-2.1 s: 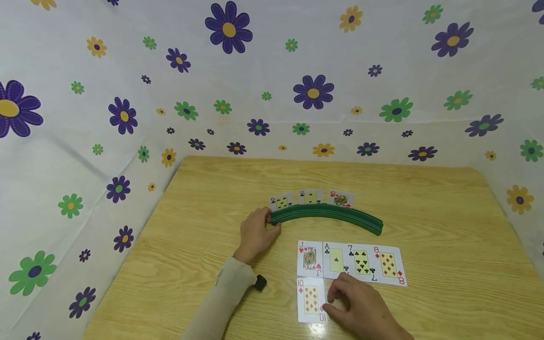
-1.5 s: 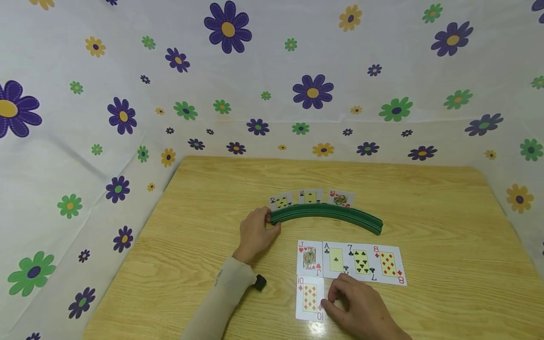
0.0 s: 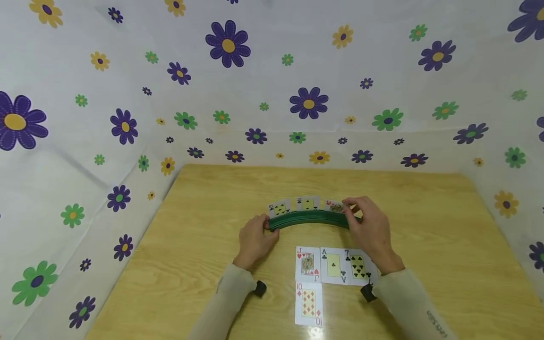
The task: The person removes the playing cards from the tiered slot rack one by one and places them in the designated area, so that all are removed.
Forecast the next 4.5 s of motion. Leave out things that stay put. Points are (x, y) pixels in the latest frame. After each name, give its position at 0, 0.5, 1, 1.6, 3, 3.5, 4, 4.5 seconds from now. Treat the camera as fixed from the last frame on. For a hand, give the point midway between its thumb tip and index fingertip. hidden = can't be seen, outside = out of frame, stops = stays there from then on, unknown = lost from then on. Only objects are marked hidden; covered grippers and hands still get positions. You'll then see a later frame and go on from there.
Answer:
queen of hearts card: (337, 208) (340, 225) (345, 260) (343, 275) (338, 302) stops
right hand: (344, 204) (352, 223) (357, 251) (354, 262) (344, 280) (342, 281) (343, 267) (336, 238)

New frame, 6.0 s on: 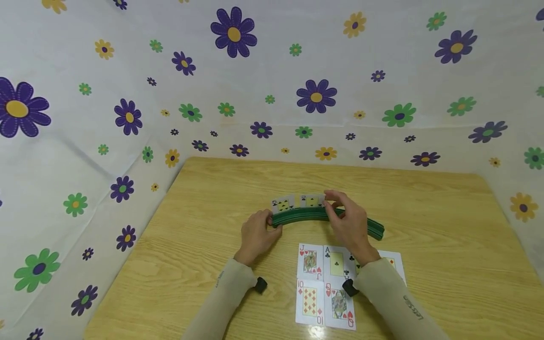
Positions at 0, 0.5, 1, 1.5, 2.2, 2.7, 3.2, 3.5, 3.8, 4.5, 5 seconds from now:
two of spades card: (313, 201) (315, 203) (322, 212) (339, 221) (349, 234) (356, 242) (364, 250) (366, 257) (367, 267) (369, 280) (371, 294)
right hand: (325, 198) (328, 202) (336, 210) (351, 220) (363, 234) (370, 239) (379, 243) (379, 248) (379, 253) (381, 263) (380, 274)

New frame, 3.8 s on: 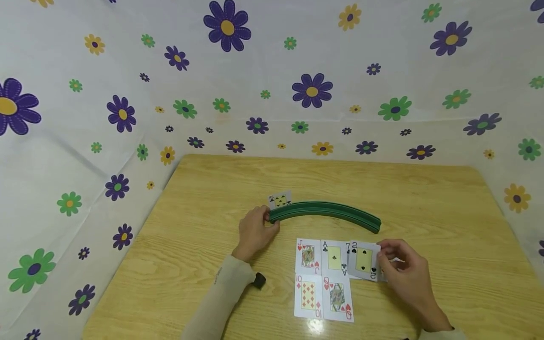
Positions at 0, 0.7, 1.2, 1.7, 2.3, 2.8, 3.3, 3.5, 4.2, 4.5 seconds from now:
two of spades card: (364, 261) (366, 273) (368, 288) (369, 295) (369, 301) stops
right hand: (376, 247) (378, 257) (376, 268) (377, 274) (378, 279) (371, 270) (356, 252) (344, 242) (322, 222) (321, 212)

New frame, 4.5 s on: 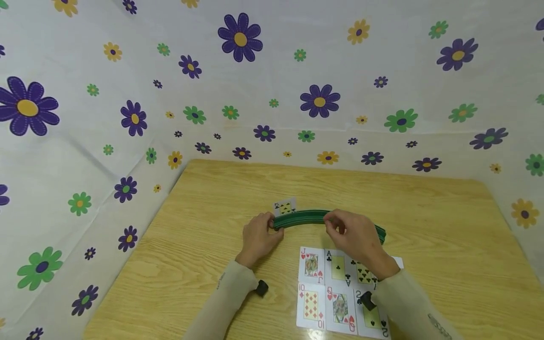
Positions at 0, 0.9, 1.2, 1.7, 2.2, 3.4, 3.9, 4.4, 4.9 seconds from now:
five of clubs card: (286, 208) (286, 208) (286, 208) (286, 208) (286, 209) (323, 223) (348, 238) (367, 257) (387, 269)
right hand: (326, 220) (310, 202) (305, 204) (298, 206) (296, 208) (335, 228) (360, 243) (379, 260) (399, 272)

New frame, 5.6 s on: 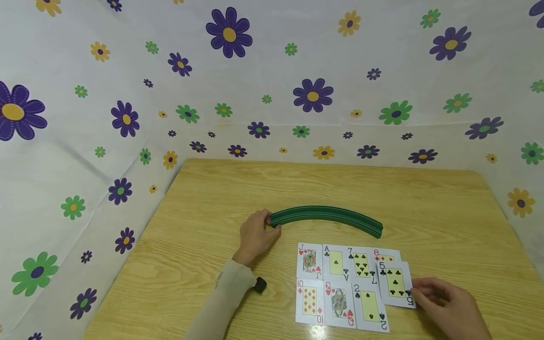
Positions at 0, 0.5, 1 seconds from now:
five of clubs card: (396, 283) (403, 302) (405, 309)
right hand: (408, 282) (414, 299) (417, 309)

